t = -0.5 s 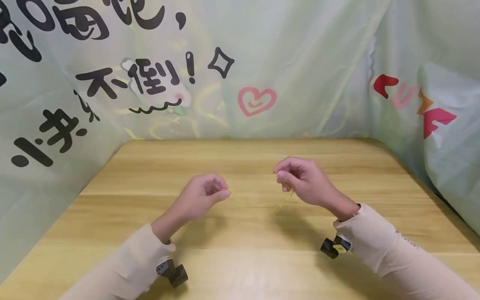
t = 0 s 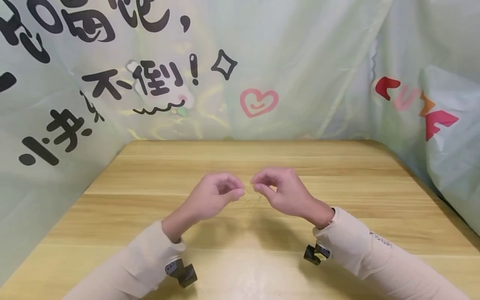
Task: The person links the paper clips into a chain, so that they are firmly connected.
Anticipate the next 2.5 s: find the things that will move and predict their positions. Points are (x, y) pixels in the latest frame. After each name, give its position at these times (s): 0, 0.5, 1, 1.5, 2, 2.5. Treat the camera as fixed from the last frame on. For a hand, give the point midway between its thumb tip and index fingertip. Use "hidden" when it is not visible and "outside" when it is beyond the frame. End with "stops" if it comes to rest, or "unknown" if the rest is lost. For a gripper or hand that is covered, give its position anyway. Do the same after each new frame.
yellow paper clip chain: (250, 200) (248, 198) (250, 193) (251, 186) (249, 186) hidden
left hand: (247, 192) (246, 189) (245, 188) (245, 190) (238, 189) unknown
right hand: (257, 188) (256, 191) (257, 193) (260, 185) (269, 186) unknown

